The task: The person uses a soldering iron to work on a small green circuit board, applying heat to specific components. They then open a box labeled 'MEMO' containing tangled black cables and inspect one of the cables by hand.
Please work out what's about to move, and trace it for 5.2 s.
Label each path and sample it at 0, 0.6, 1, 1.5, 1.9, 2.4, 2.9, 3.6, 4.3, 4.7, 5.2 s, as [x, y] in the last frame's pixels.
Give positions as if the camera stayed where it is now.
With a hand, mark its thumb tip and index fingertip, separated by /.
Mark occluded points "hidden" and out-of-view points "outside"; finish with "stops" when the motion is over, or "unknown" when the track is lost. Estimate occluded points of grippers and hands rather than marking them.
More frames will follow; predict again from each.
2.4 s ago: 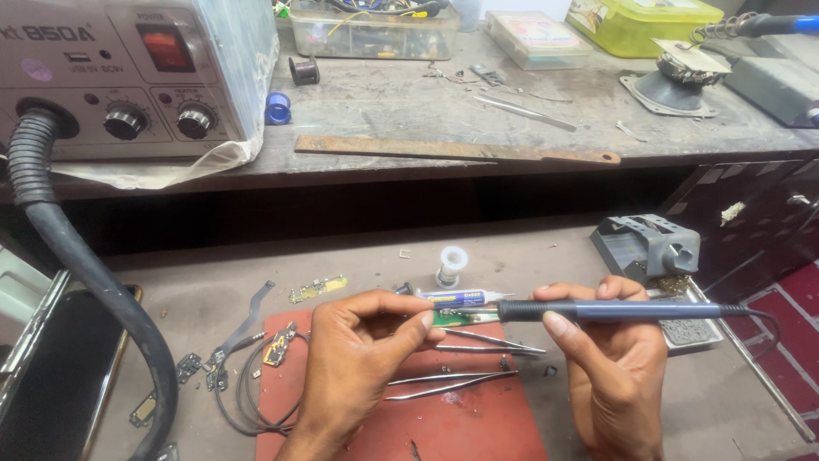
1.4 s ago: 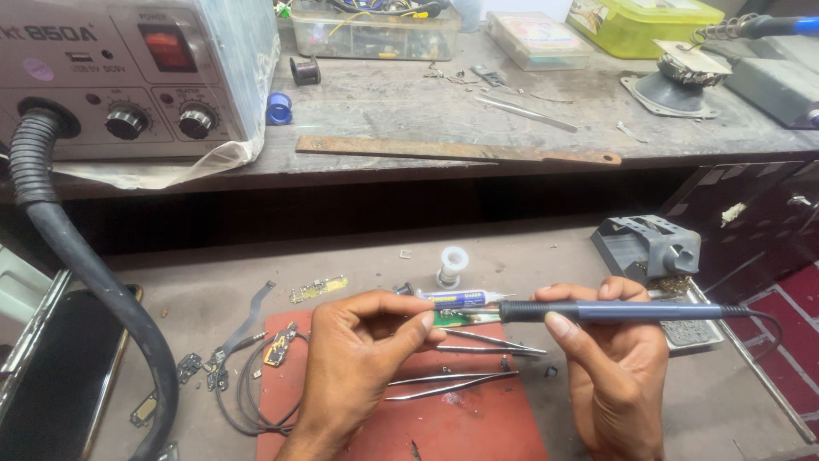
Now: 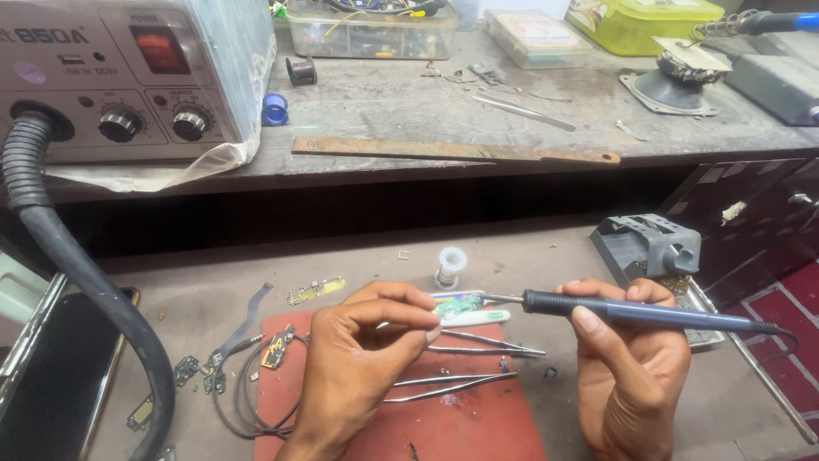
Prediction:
left hand: [430, 333]/[438, 321] [433, 334]/[438, 319] [435, 327]/[433, 303] [433, 326]/[411, 288] [433, 326]/[406, 286] [435, 327]/[411, 293] [435, 329]/[413, 293] [440, 328]/[418, 292] [439, 330]/[417, 292] [440, 331]/[421, 293] [442, 333]/[425, 296]
right hand: [587, 316]/[633, 289] [582, 324]/[625, 291] [581, 327]/[625, 291] [575, 329]/[623, 293] [574, 332]/[622, 292] [567, 329]/[617, 295] [570, 325]/[620, 295] [569, 320]/[622, 294] [579, 313]/[629, 303] [572, 316]/[626, 298] [571, 314]/[625, 299]

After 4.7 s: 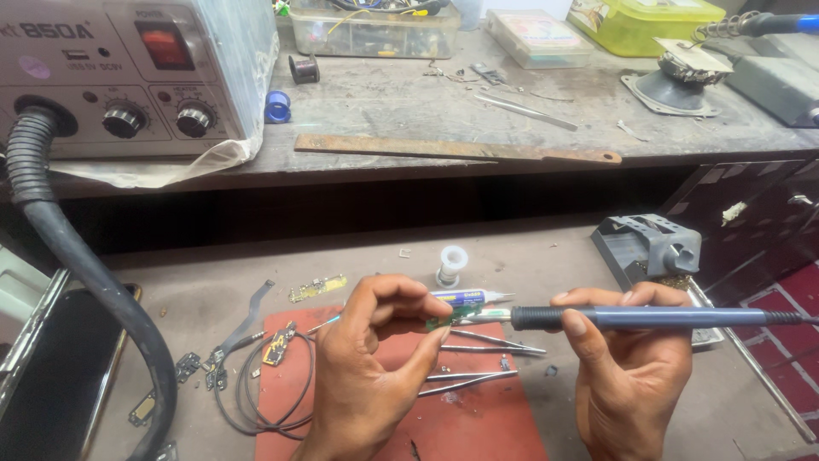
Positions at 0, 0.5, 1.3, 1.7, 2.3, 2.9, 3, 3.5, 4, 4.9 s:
left hand: [442, 329]/[423, 291] [444, 331]/[427, 294] [443, 330]/[419, 289] [437, 328]/[411, 288] [436, 326]/[409, 288] [436, 327]/[407, 289] [437, 327]/[407, 289] [438, 326]/[409, 289] [436, 327]/[407, 290] [429, 324]/[402, 290]
right hand: [574, 315]/[628, 298] [573, 313]/[627, 299] [583, 315]/[634, 305] [580, 318]/[637, 299] [576, 325]/[635, 302] [576, 327]/[633, 307] [576, 325]/[634, 308] [576, 326]/[633, 309] [573, 330]/[633, 309] [568, 321]/[615, 276]

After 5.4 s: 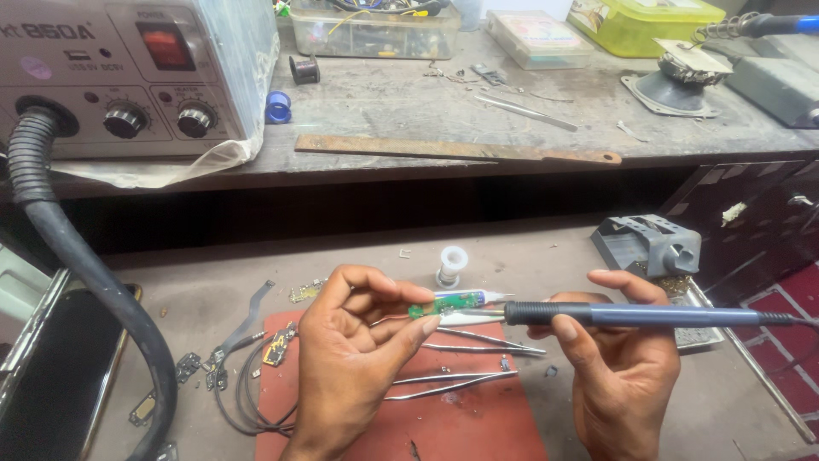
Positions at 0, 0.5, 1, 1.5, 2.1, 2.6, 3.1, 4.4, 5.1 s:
blue soldering iron: [617, 315] [621, 316] [631, 321] [628, 322] [629, 323] [626, 323] [625, 318] [632, 326] [630, 326]
right hand: [561, 319]/[597, 275] [558, 320]/[605, 274] [568, 321]/[619, 284] [565, 323]/[617, 288] [567, 324]/[618, 294] [565, 326]/[615, 293] [565, 319]/[612, 291] [588, 319]/[601, 311] [601, 315]/[596, 317]

